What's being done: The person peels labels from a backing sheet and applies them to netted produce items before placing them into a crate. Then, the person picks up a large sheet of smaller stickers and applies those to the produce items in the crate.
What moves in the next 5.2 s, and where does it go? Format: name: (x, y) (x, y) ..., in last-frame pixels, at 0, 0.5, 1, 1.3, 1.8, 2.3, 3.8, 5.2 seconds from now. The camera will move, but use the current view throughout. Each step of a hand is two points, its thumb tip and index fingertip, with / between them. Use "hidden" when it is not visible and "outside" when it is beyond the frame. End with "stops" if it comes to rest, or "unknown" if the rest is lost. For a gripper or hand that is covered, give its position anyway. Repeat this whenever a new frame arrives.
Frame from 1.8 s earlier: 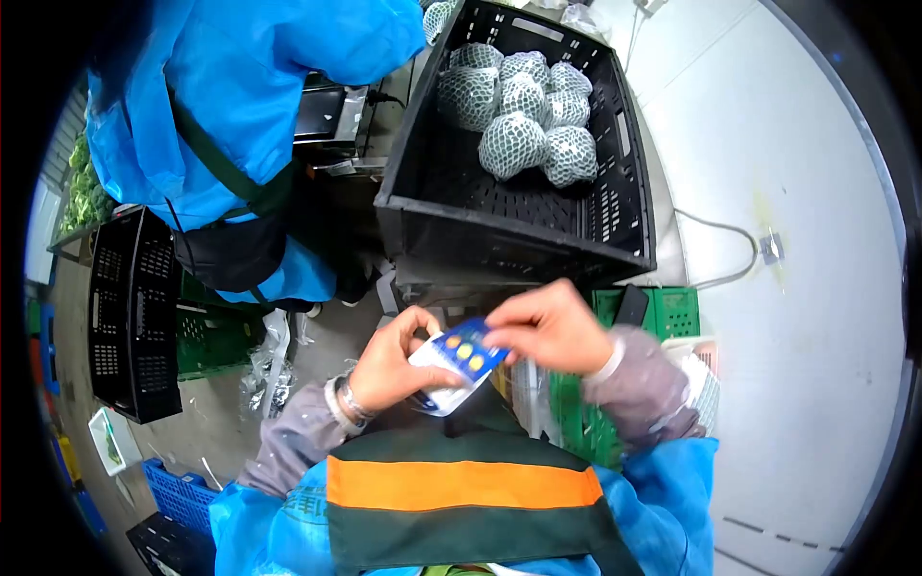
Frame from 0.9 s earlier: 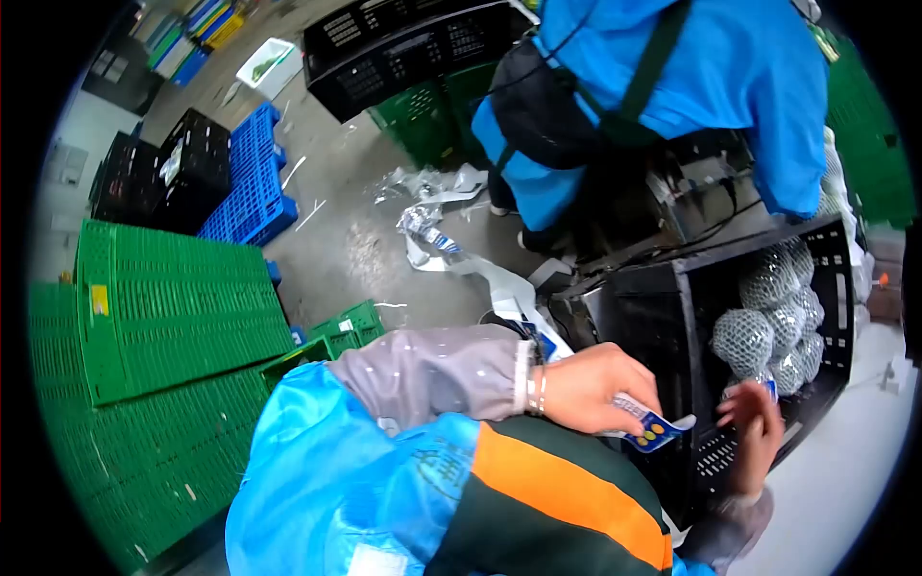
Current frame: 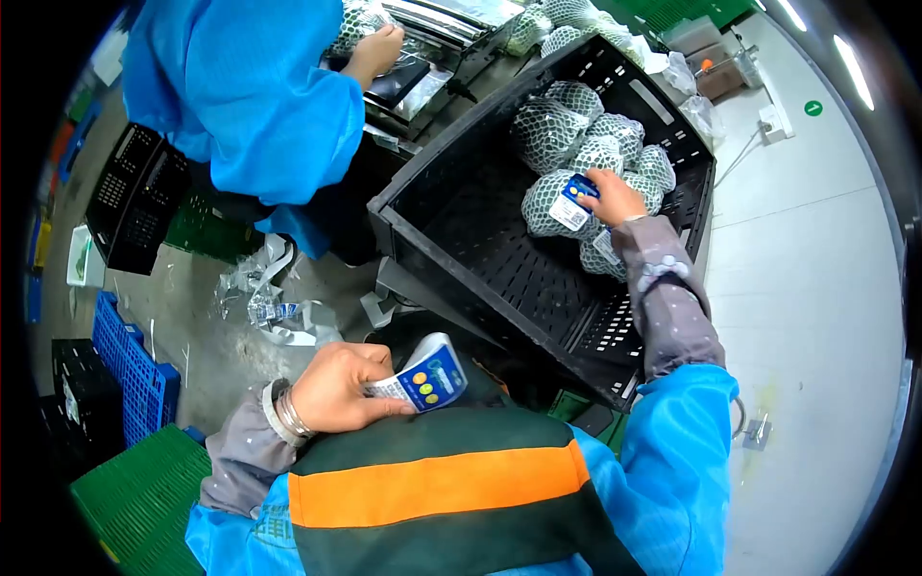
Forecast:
strip of label backing paper: (422, 379) (460, 365) (470, 361) (480, 367) (449, 355) (397, 379) (544, 121) (475, 246)
blue and white label: (426, 382) (465, 363) (476, 363) (483, 367) (632, 263) (573, 207) (538, 148) (538, 148)
blue and white label: hidden hidden hidden hidden (457, 353) (402, 377) (574, 122) (576, 127)
left hand: (407, 411)/(398, 390) (454, 367)/(461, 349) (481, 344)/(480, 320) (496, 343)/(467, 341) (432, 387)/(420, 374) (394, 401)/(384, 385) outside (483, 304)/(472, 285)
right hand: (584, 196)/(592, 169) (526, 353)/(514, 319) (513, 353)/(500, 323) (516, 354)/(508, 331) (646, 239)/(646, 227) (574, 193)/(578, 172) (572, 119)/(576, 95) (615, 148)/(618, 133)

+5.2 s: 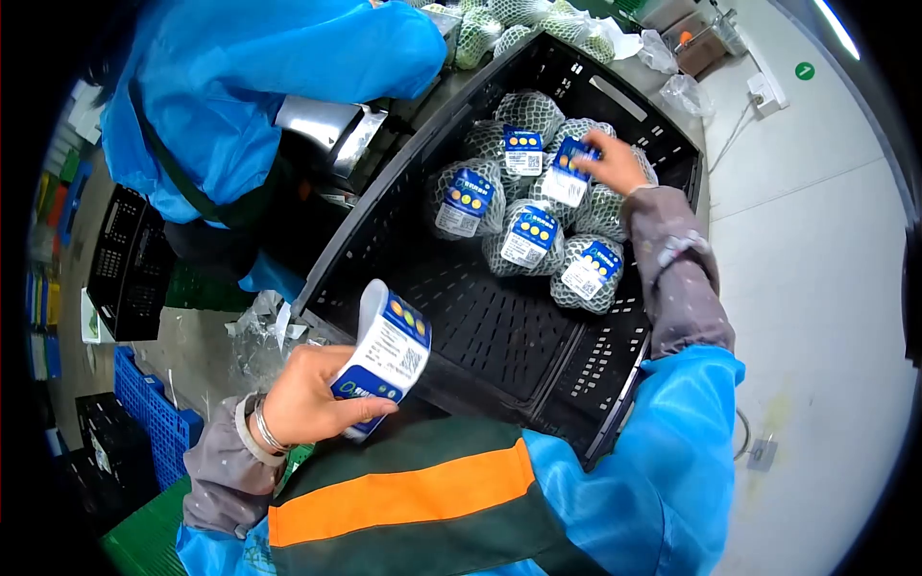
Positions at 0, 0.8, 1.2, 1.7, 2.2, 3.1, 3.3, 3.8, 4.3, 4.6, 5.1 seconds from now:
strip of label backing paper: (383, 353) (409, 394) (436, 386) (413, 394) (436, 386) (386, 413) (380, 430) (382, 373) (351, 389) (366, 397) (363, 405)
blue and white label: (395, 340) (427, 385) (614, 208) stops
blue and white label: hidden hidden (438, 390) (408, 395) (648, 172) (640, 174) stops
blue and white label: hidden hidden hidden hidden (439, 385) (393, 403) (391, 420) (626, 113) (586, 135) stops
blue and white label: hidden hidden hidden hidden hidden hidden hidden (388, 362) (353, 391) (388, 375) (386, 387)
left hand: (393, 414)/(386, 390) (424, 387)/(410, 371) (414, 426)/(407, 403) (427, 398)/(430, 380) (416, 429)/(402, 411) (382, 428)/(383, 404) (396, 420)/(387, 404) (384, 424)/(388, 401) (354, 423)/(356, 405) (366, 404)/(367, 378) (377, 378)/(358, 388)
right hand: (574, 167)/(577, 148) (457, 390)/(445, 373) (617, 203)/(621, 170) (525, 322)/(512, 283) (659, 162)/(661, 148) (511, 376)/(481, 324) (423, 436)/(410, 413) (626, 106)/(634, 93) (589, 151)/(589, 118) (492, 227)/(468, 191) (403, 389)/(389, 367)

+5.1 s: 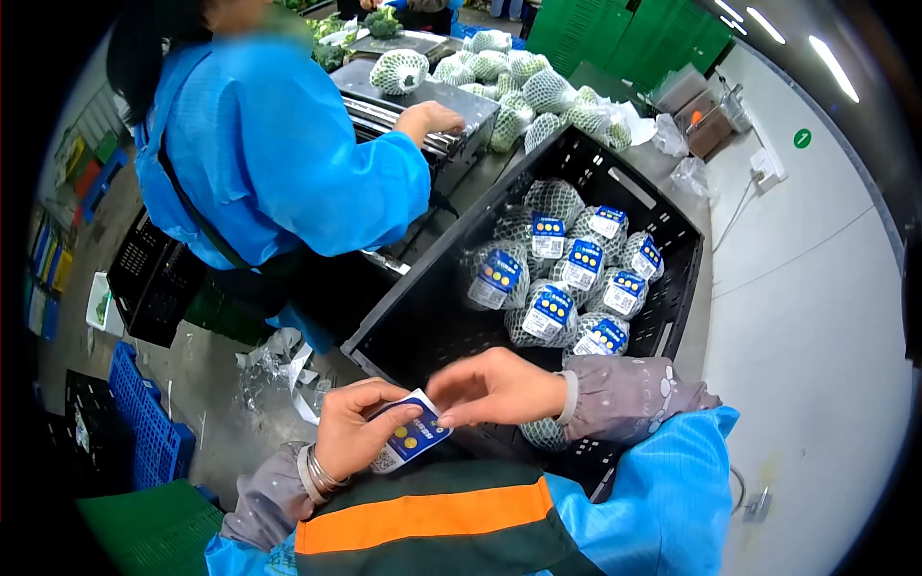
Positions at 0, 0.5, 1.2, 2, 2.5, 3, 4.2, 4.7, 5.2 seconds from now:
strip of label backing paper: (406, 432) (406, 422) (373, 444) (393, 436) (389, 566) (319, 563) (387, 573) stops
large sheet of small green stickers: hidden hidden hidden hidden hidden outside outside outside (540, 558)
blue and white label: (411, 431) (556, 190) stops
blue and white label: hidden (414, 402) (376, 435) (559, 380) (542, 406) (553, 404) stops
left hand: (423, 410)/(403, 418) (415, 435)/(407, 421) (366, 455)/(364, 439) (373, 480)/(378, 466) (349, 545)/(383, 556) outside outside (510, 539)/(554, 518) (510, 500)/(538, 483)
right hand: (444, 421)/(432, 403) (567, 173)/(570, 164) (564, 194)/(569, 162) (557, 386)/(566, 370) (540, 420)/(546, 380) outside outside outside outside

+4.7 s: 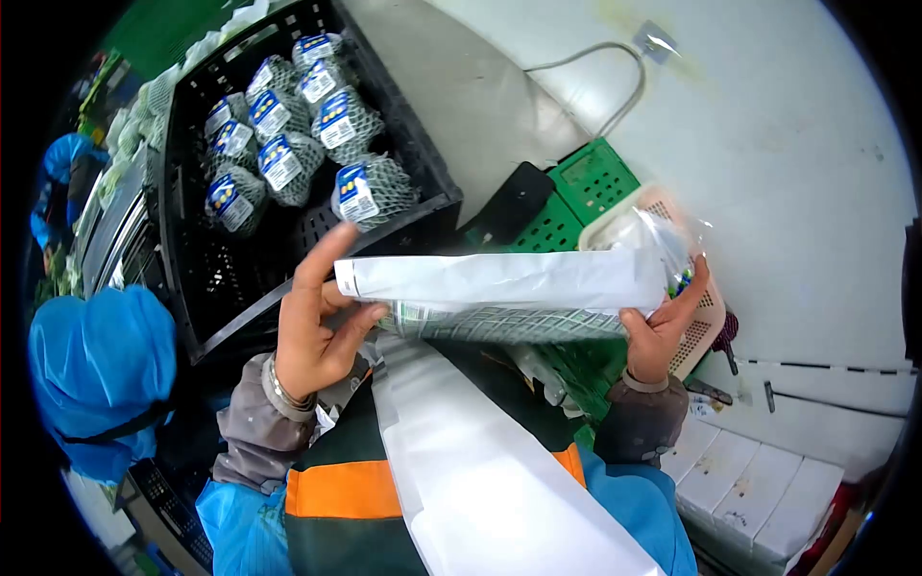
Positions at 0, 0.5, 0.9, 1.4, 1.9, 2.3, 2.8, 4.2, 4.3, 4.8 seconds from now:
large sheet of small green stickers: (511, 300) (417, 284) (386, 296) (375, 308) (285, 372) (278, 377) (252, 410) (178, 325) (169, 324) (173, 343)
left hand: (376, 306)/(351, 239) (314, 281)/(305, 240) (284, 293)/(280, 291) (303, 331)/(294, 306) (327, 362)/(324, 350) (303, 368)/(302, 354) (268, 421)/(269, 414) (211, 366)/(212, 354) (201, 355)/(203, 345) (208, 352)/(209, 338)
right hand: (624, 305)/(691, 255) (577, 242)/(582, 211) (560, 231)/(564, 219) (521, 230)/(523, 215) (322, 363)/(301, 356) (298, 331)/(262, 290) (346, 146)/(352, 121) (332, 95)/(345, 88) (336, 87)/(345, 76) (210, 321)/(198, 314)

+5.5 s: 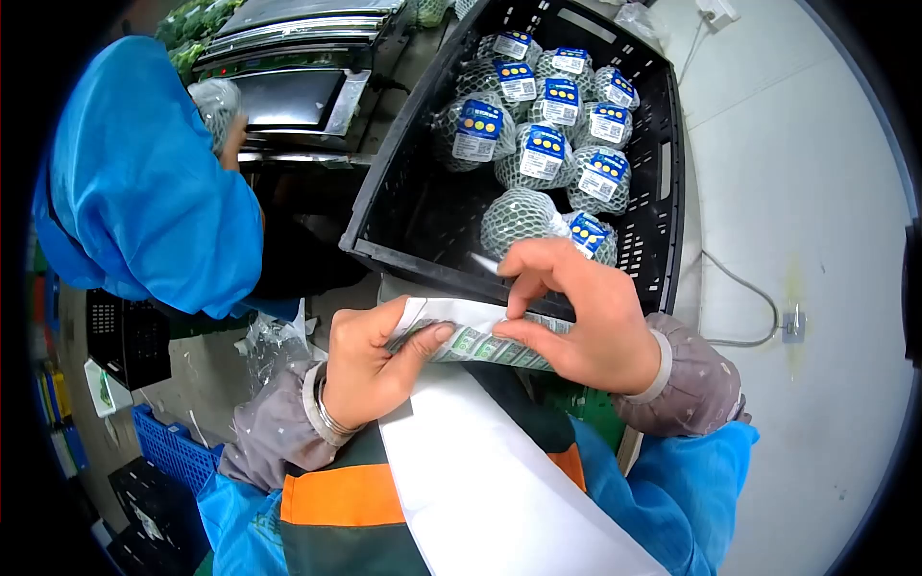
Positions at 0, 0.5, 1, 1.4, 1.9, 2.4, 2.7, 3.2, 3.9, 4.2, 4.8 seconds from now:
large sheet of small green stickers: (487, 336) (515, 347) (525, 329) (525, 325) (523, 338) (515, 371) (476, 350) (453, 340) (456, 307) (467, 309) (449, 320)
left hand: (444, 330)/(449, 314) (446, 353)/(441, 339) (469, 349)/(461, 335) (448, 328)/(437, 311) (462, 340)/(459, 321) (442, 356)/(446, 338) (401, 340)/(406, 326) (357, 348)/(361, 340) (350, 327)/(352, 318) (355, 328)/(357, 312) (383, 319)/(383, 300)
right hand: (510, 329)/(514, 267) (541, 120)/(566, 97) (555, 66)/(560, 71) (566, 67)/(576, 61) (565, 355)/(556, 307) (560, 380)/(572, 330) (548, 335)/(547, 299) (474, 101)/(495, 86) (499, 61)/(505, 57) (507, 39)/(501, 40) (526, 316)/(527, 292)

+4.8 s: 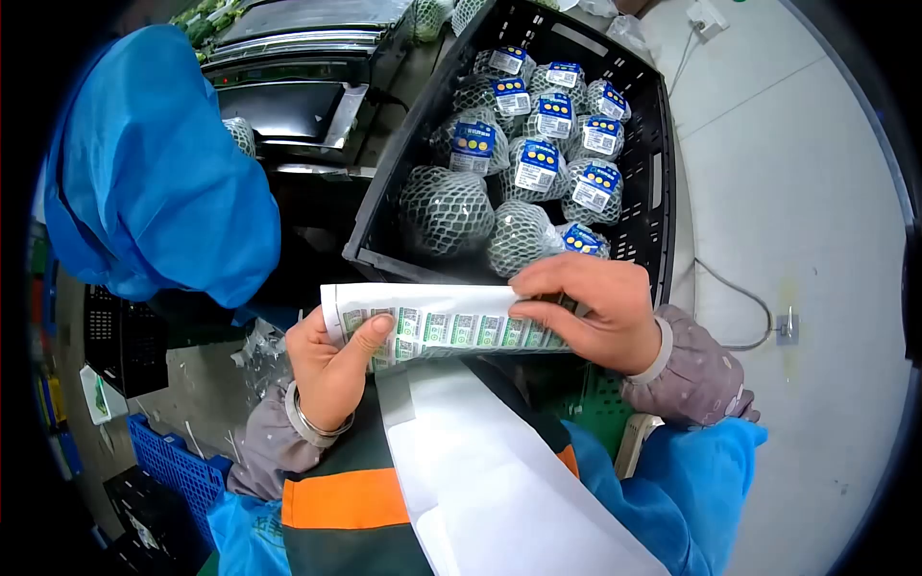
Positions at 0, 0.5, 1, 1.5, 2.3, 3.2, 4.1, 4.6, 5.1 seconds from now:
large sheet of small green stickers: (449, 323) (458, 321) (522, 357) (530, 308) (524, 292) (566, 313) (554, 231) (549, 231) (510, 263)
left hand: (386, 323)/(386, 304) (385, 326)/(384, 307) (431, 373)/(427, 365) (451, 314)/(445, 312) (459, 295)/(459, 288) (514, 297)/(540, 250) (461, 245)/(439, 241) (458, 228)/(442, 223) (433, 225)/(441, 187)
right hand: (523, 318)/(524, 295) (554, 300)/(545, 279) (622, 111)/(635, 98) (598, 113)/(611, 97) (621, 80)/(623, 75) (607, 300)/(599, 269) (568, 58)/(571, 59) (561, 31)/(557, 31) (595, 225)/(575, 204)

